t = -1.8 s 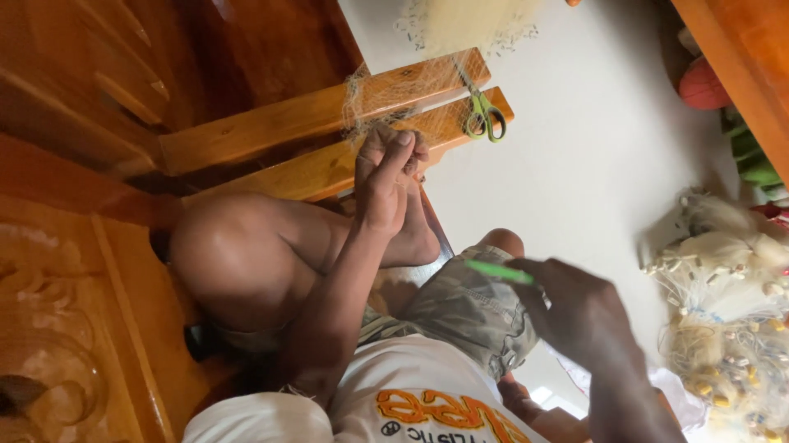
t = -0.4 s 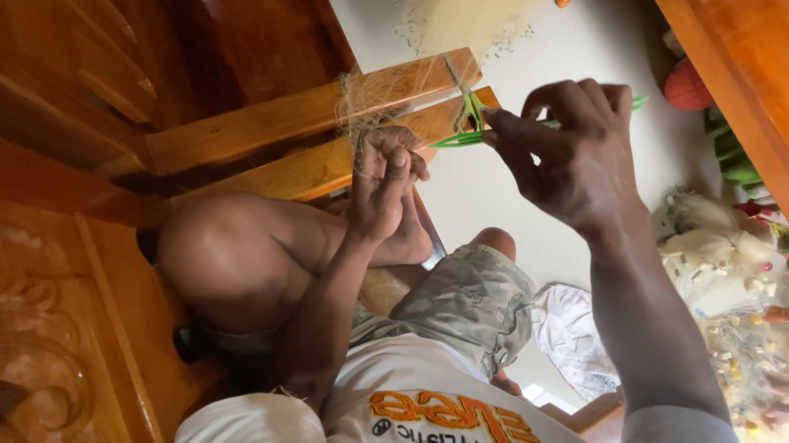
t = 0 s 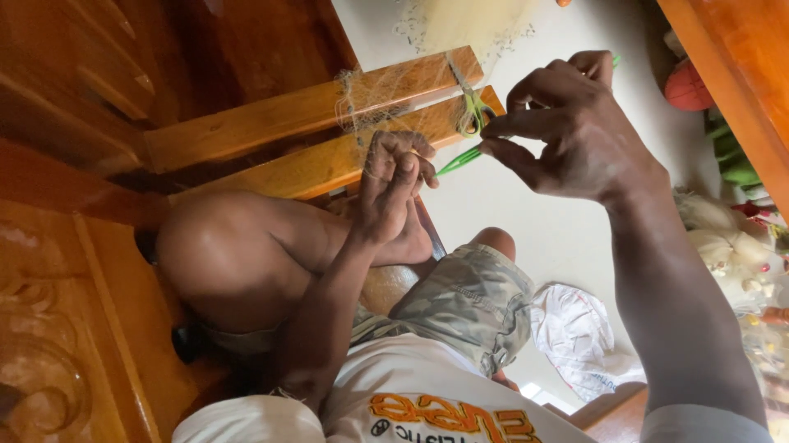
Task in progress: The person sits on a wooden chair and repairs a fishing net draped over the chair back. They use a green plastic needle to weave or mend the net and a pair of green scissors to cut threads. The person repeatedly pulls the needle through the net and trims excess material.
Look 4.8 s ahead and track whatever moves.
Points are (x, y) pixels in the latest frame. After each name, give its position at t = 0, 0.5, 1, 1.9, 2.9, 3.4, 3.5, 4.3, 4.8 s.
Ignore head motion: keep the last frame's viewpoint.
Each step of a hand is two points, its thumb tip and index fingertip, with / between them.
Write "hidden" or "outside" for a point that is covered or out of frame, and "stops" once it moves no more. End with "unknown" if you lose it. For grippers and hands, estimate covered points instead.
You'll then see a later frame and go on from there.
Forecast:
green plastic netting needle: (483, 149) (477, 156) (447, 271) (472, 296) (508, 124) (487, 209) (511, 220) (540, 128) (570, 34)
translucent fishing net: (392, 89) (396, 90) (401, 78) (400, 83) (398, 84) (396, 87) (398, 85) (411, 86) (408, 88)
left hand: (408, 159)/(412, 159) (421, 159)/(420, 179) (399, 137)/(410, 144) (411, 152)/(382, 155) (414, 155)/(397, 161) (399, 157)/(382, 160) (405, 156)/(384, 160) (424, 170)/(399, 169) (425, 169)/(403, 169)
right hand: (476, 142)/(485, 136) (442, 219)/(446, 172) (434, 298)/(436, 290) (475, 328)/(455, 272) (507, 151)/(480, 122) (481, 234)/(486, 222) (497, 242)/(489, 246) (541, 31)/(569, 68) outside/(548, 71)

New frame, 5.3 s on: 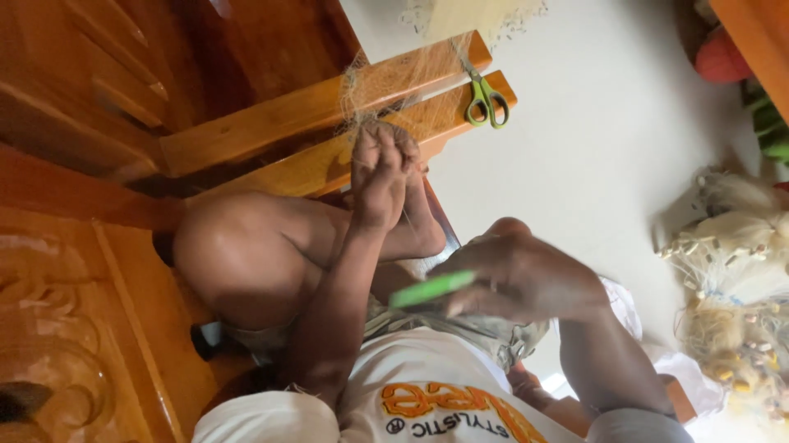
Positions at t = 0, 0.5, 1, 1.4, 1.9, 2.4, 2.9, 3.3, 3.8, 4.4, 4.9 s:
green plastic netting needle: (446, 284) (466, 145) (454, 151) (459, 288) (467, 301) (459, 310) (429, 349) (650, 286) (468, 153) (461, 149) (491, 108)
translucent fishing net: (401, 76) (397, 78) (402, 77) (404, 73) (401, 74) (401, 75) (402, 78) (401, 77) (408, 77) (412, 76) (418, 75)
left hand: (398, 150)/(387, 149) (378, 148)/(387, 151) (383, 136)/(406, 158) (373, 142)/(406, 153) (410, 154)/(386, 148) (412, 152)/(393, 151) (415, 155)/(396, 157) (422, 153)/(392, 155) (412, 151)/(387, 152) (446, 156)/(411, 156) (463, 154)/(442, 160)
right hand: (451, 296)/(432, 273) (478, 149)/(484, 128) (452, 165)/(465, 121) (447, 267)/(446, 270) (452, 311)/(428, 295) (462, 317)/(434, 297) (443, 341)/(416, 325) (578, 248)/(576, 237) (481, 164)/(483, 143) (475, 161)/(478, 147) (476, 126)/(494, 91)

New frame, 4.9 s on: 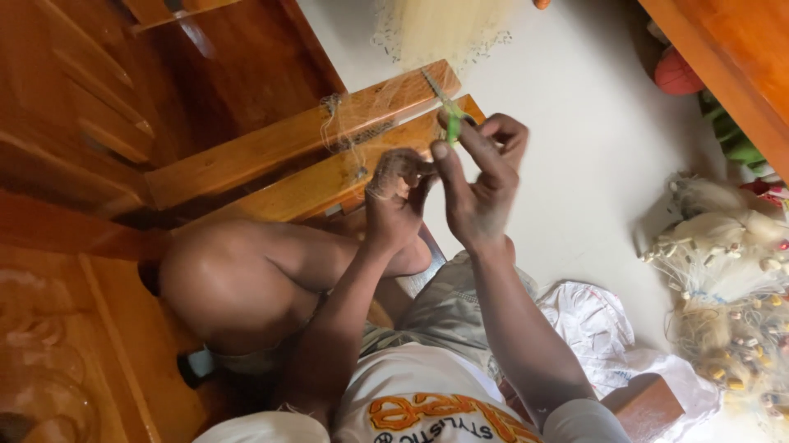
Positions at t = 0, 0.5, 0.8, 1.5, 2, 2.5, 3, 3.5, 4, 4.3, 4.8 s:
green plastic netting needle: (452, 127) (497, 195) (463, 321) (422, 178) (423, 170) (525, 185) (424, 292) (395, 315) (490, 337) (456, 296) (467, 286)
translucent fishing net: (387, 101) (362, 104) (364, 101) (371, 104) (373, 105) (368, 106) (368, 107) (369, 108) (372, 107) (376, 94) (358, 91)
left hand: (435, 170)/(416, 177) (369, 165)/(349, 162) (383, 172)/(350, 173) (354, 163)/(369, 178) (369, 157)/(387, 179) (370, 167)/(364, 175) (375, 169)/(365, 178) (379, 172)/(368, 181) (395, 170)/(388, 181) (401, 148)/(405, 132) (336, 144)/(337, 143)
right hand: (441, 144)/(453, 111) (488, 229)/(492, 195) (458, 334)/(436, 295) (438, 184)/(438, 171) (438, 176)/(436, 159) (503, 212)/(522, 183) (423, 283)/(407, 273) (396, 300)/(382, 292) (448, 314)/(432, 308) (429, 281)/(416, 275) (442, 283)/(428, 271)

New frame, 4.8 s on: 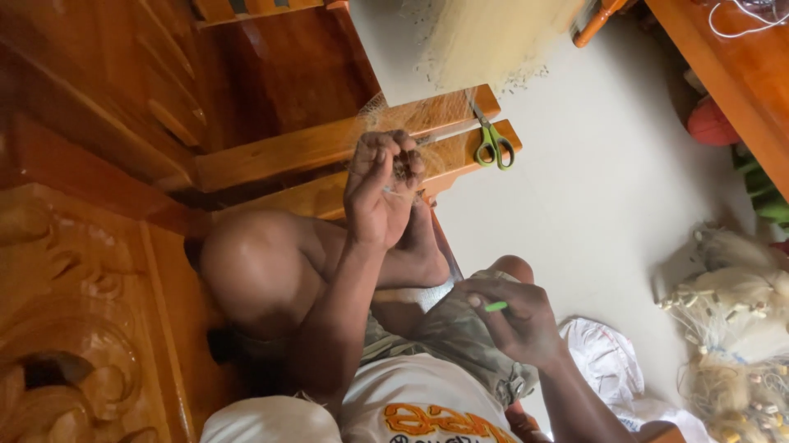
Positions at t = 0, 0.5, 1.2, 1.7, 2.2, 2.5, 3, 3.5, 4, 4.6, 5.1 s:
green plastic netting needle: (496, 306) (463, 340) (477, 166) (461, 174) (423, 172) (687, 154) (553, 237) (458, 343) (451, 335) (467, 148) (479, 158)
left hand: (388, 155)/(389, 155) (422, 182)/(391, 172) (400, 157)/(393, 164) (410, 162)/(407, 169) (435, 165)/(431, 169) (415, 155)/(414, 167) (410, 162)/(406, 171) (431, 163)/(395, 181) (433, 178)/(412, 180) (399, 159)/(395, 173) (420, 162)/(428, 173)
right hand: (471, 300)/(458, 287) (465, 359)/(445, 307) (478, 170)/(483, 149) (472, 172)/(471, 160) (440, 176)/(436, 156) (752, 175)/(694, 128) (554, 234)/(540, 221) (460, 331)/(449, 323) (456, 344)/(443, 299) (470, 139)/(483, 131) (441, 202)/(444, 167)

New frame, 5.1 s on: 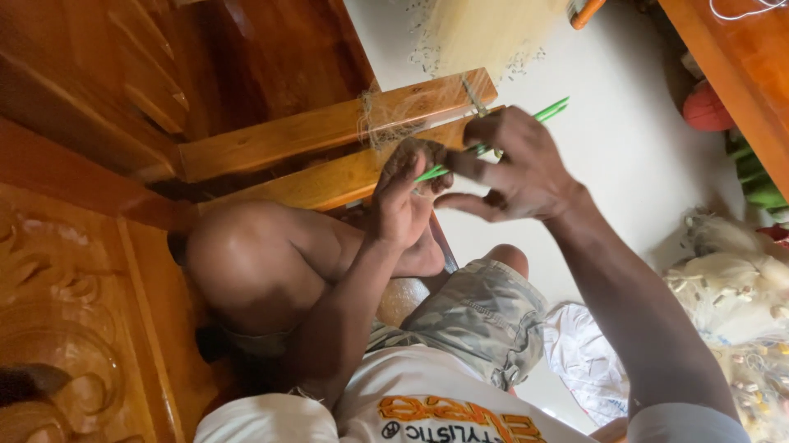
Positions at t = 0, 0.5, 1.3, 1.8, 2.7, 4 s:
green plastic netting needle: (481, 150) (462, 170) (487, 209) (477, 250) (520, 180) (523, 144)
translucent fishing net: (412, 105) (412, 102) (407, 101) (409, 104) (416, 107) (452, 127)
green-handled scissors: (480, 112) (480, 112) (480, 112) (480, 112) (480, 112) (502, 135)
left hand: (418, 154)/(427, 165) (434, 154)/(434, 172) (374, 153)/(378, 161) (396, 162)/(393, 162) (457, 163)/(431, 184) (485, 203)/(485, 197)
right hand: (441, 196)/(444, 159) (438, 202)/(440, 193) (460, 230)/(462, 198) (454, 254)/(445, 241) (503, 166)/(493, 164) (509, 160)/(522, 149)

